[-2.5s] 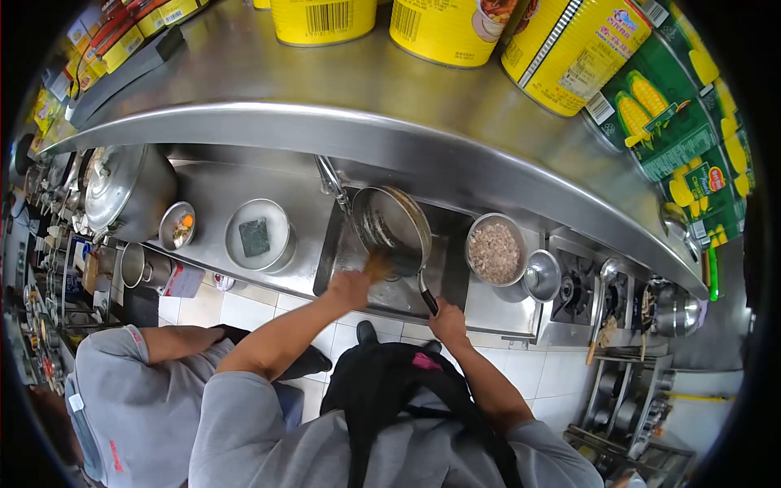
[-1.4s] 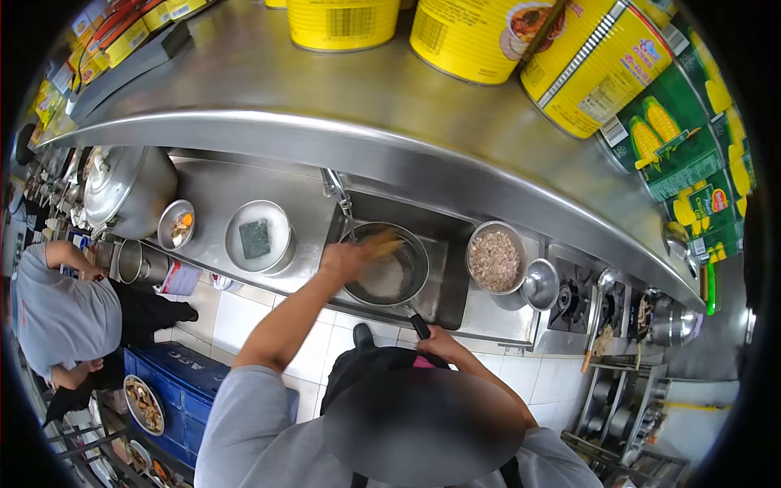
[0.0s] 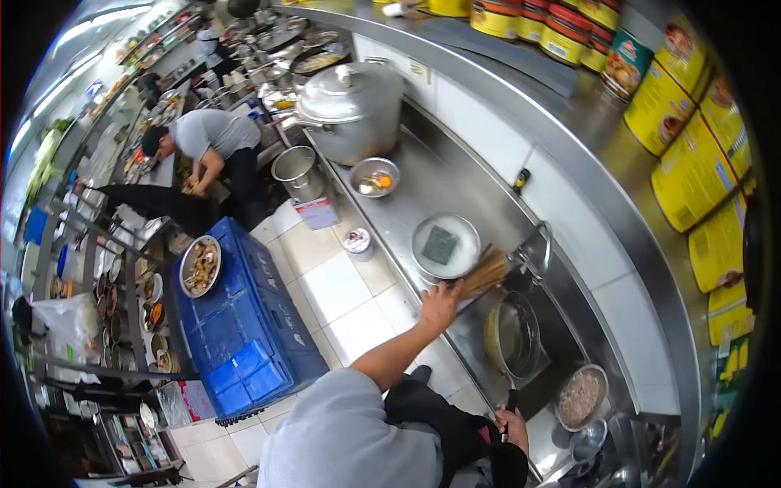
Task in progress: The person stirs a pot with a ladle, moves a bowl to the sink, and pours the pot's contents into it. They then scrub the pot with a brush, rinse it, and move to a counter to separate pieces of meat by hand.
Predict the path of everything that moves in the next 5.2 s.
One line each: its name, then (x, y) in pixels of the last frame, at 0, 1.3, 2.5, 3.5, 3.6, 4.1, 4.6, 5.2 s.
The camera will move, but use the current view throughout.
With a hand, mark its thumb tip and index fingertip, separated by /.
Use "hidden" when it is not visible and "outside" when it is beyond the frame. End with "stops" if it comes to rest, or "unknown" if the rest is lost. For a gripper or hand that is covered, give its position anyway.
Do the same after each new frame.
frying pan with black handle: (512, 338) (522, 336) (539, 366) (597, 483) stops
empty steel bowl: (589, 440) (589, 440) (589, 440) (589, 440) (589, 440) (580, 446) (558, 463) (519, 391)
left hand: (450, 298)/(461, 278) (522, 372)/(538, 361) (524, 259)/(531, 265) (557, 452)/(546, 447) (574, 452)/(561, 451) (568, 448)/(560, 448) (553, 454)/(554, 447) (518, 375)/(518, 369)
right hand: (498, 410)/(503, 407) (504, 420)/(509, 419) (528, 468)/(535, 461) outside outside outside outside outside

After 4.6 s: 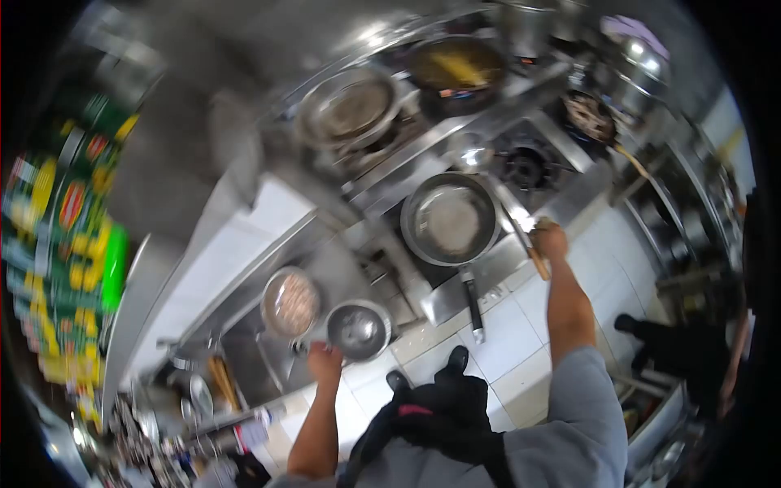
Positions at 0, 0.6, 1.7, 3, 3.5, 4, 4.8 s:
metal strainer of chopped meat: (292, 303) (292, 303) (292, 303) (293, 306) (282, 305) (279, 285) (308, 277)
empty steel bowl: (358, 331) (246, 393) (228, 378) (377, 375) (352, 340) (365, 368) (418, 376)
crumpled brown cloth: (543, 232) (479, 333) (319, 403) (450, 287) stops
left hand: (336, 344)/(326, 345) (234, 393)/(233, 391) (211, 387)/(209, 387) (284, 329)/(289, 328) (270, 335)/(273, 334) (269, 314)/(272, 312) (296, 304)/(302, 306)
right hand: (537, 225)/(544, 223) (467, 361)/(459, 326) (286, 417)/(283, 413) (397, 376)/(392, 349) (370, 351)/(370, 316) (387, 375)/(377, 340) (442, 386)/(437, 357)

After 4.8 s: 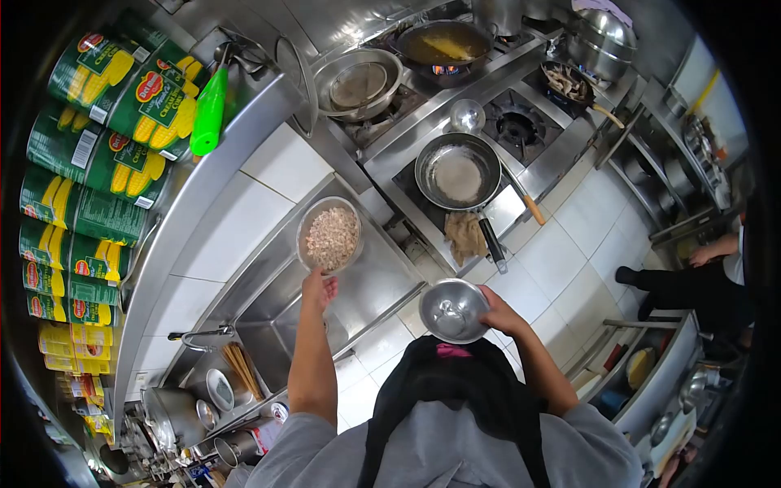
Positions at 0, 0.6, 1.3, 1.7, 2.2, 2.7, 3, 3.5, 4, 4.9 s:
empty steel bowl: (454, 310) (387, 278) (399, 285) (399, 285) (399, 285) (399, 285) (399, 285) (399, 285) (399, 285) hidden
plastic-lined bowl of raw meat: hidden hidden (636, 476) (636, 476) (636, 476) (636, 476) (636, 476) (636, 480) (638, 441) (657, 408)
small steel bowl: hidden hidden (665, 424) (665, 424) (665, 424) (665, 424) (665, 424) (665, 424) (667, 419) (701, 353)
left hand: (321, 263)/(326, 267) (307, 276)/(309, 280) (448, 362)/(451, 358) (487, 375)/(488, 372) (501, 377)/(501, 372) (534, 346)/(535, 343) (595, 331)/(593, 331) (658, 420)/(664, 419) (659, 425)/(659, 426) (692, 353)/(696, 352)
right hand: (479, 315)/(469, 290) (405, 274)/(413, 257) (481, 437)/(468, 435) (542, 450)/(544, 449) (628, 440)/(636, 435) (637, 443)/(640, 442) (636, 478)/(631, 481) outside (627, 456)/(628, 454) (615, 453)/(612, 459)

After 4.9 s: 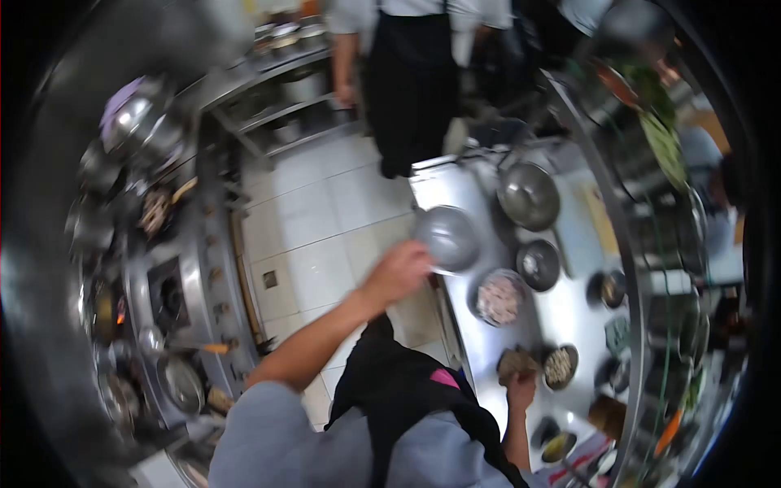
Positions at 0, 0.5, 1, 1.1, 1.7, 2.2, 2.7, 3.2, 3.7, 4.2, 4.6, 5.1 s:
folded brown cloth: (516, 365) (516, 368) (506, 366) (504, 363) (515, 366) (506, 375) (538, 408) (516, 353) (511, 373) (518, 374) stops
plastic-lined bowl of raw meat: (499, 298) (499, 298) (499, 298) (499, 298) (499, 298) (502, 301) (496, 296) (493, 293) (493, 288) (494, 285) stops
small steel bowl: (445, 239) (361, 201) (444, 171) (474, 220) stops
left hand: (426, 267)/(430, 257) (353, 209)/(353, 205) (440, 166)/(446, 161) (454, 224)/(464, 219) (448, 234)/(455, 231) (502, 309)/(526, 306) (502, 306)/(525, 302) (501, 297)/(517, 293) (495, 298)/(516, 287) (499, 298)/(513, 286) (491, 283)/(506, 276) (485, 279)/(504, 272)
right hand: (517, 368)/(523, 370) (516, 370)/(523, 368) (502, 367)/(518, 367) (507, 367)/(514, 367) (512, 376)/(522, 371) (559, 371)/(549, 366) (540, 419)/(548, 417) (512, 348)/(531, 343) (500, 371)/(514, 361) (507, 310)/(507, 311) (503, 299)/(505, 301) (509, 295)/(504, 297)

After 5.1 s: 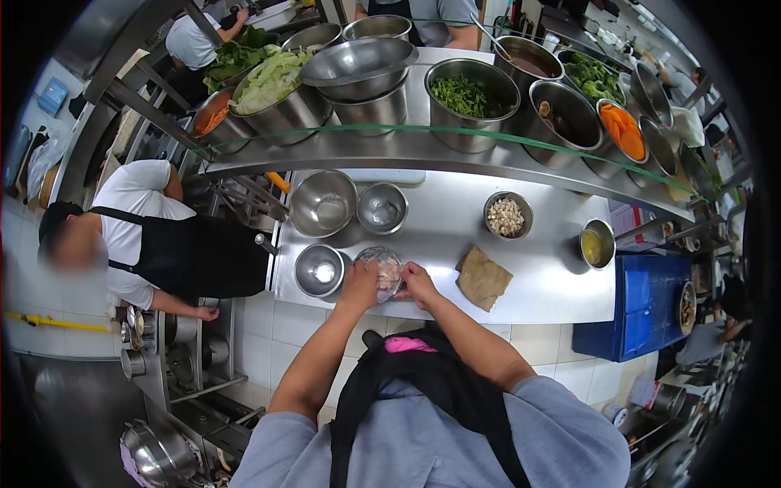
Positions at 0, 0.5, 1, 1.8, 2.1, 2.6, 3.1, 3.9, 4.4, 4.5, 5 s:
small piece of raw meat: hidden hidden hidden hidden hidden hidden hidden (363, 257) (361, 278) stops
left hand: (372, 282)/(373, 262) (378, 283)/(377, 263) (373, 273)/(376, 262) (384, 276)/(378, 260) (383, 276)/(384, 265) (382, 278)/(390, 264) (376, 268)/(380, 256) (367, 258)/(369, 245) (361, 267)/(364, 255) stops
right hand: (397, 265)/(397, 270) (397, 270)/(396, 273) (394, 272)/(394, 277) (395, 273)/(395, 277) (394, 274)/(394, 278) (394, 269)/(394, 274) (393, 268)/(393, 274) (373, 266)/(371, 252) (386, 260)/(390, 251) stops

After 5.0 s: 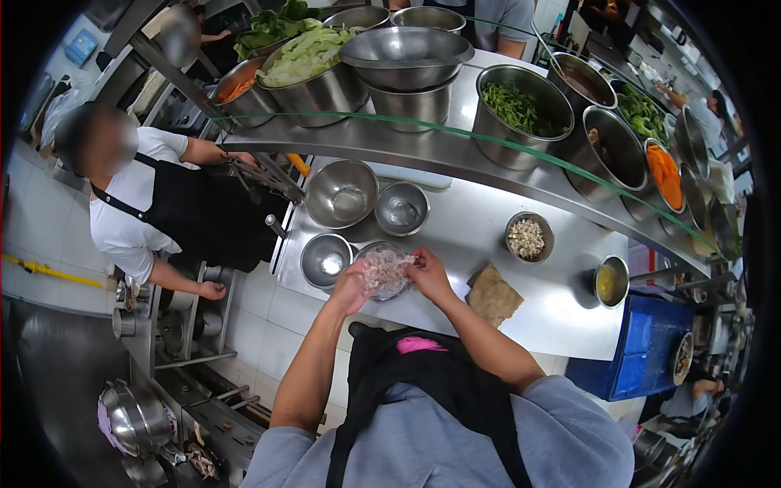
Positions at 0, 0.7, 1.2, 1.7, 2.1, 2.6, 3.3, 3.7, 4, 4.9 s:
small piece of raw meat: (369, 278) (369, 274) (334, 257) (331, 263) stops
clump of raw meat in clear plastic: (388, 270) (388, 268) (384, 268) (382, 264) (366, 262) (389, 271) stops
left hand: (371, 271)/(377, 259) (373, 267)/(375, 262) (337, 261)/(337, 250) (374, 277)/(371, 263) (364, 263)/(365, 251) (382, 270)/(387, 250) (368, 268)/(366, 257) (375, 274)/(372, 264) (382, 279)/(379, 264) (365, 269)/(366, 261)
right hand: (404, 262)/(410, 256) (405, 259)/(411, 253) (409, 261)/(411, 251) (395, 267)/(389, 254) (387, 273)/(386, 262) (390, 240)/(374, 250) (379, 259)/(378, 258) (385, 267)/(386, 262) (388, 268)/(384, 261) (392, 266)/(385, 257)

